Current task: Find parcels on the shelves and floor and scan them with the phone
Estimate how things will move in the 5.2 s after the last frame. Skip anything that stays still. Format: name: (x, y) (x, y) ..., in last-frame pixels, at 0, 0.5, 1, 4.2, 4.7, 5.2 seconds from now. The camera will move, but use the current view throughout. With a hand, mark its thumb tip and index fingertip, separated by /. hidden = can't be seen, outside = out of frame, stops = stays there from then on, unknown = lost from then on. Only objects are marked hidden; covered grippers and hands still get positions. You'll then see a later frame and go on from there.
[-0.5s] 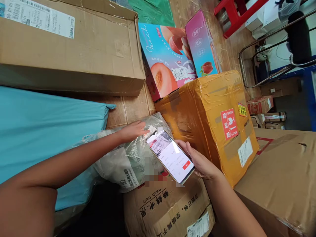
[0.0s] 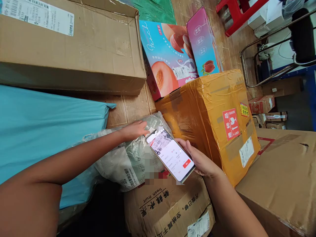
smartphone: (171, 155) (168, 149) (181, 155) outside outside outside
left hand: (146, 134)/(145, 135) (144, 131)/(144, 132) (144, 131)/(144, 133) (135, 201)/(130, 204) unknown
right hand: (184, 139)/(169, 142) (173, 166)/(170, 141) (181, 170)/(184, 144) outside/(276, 201) outside outside

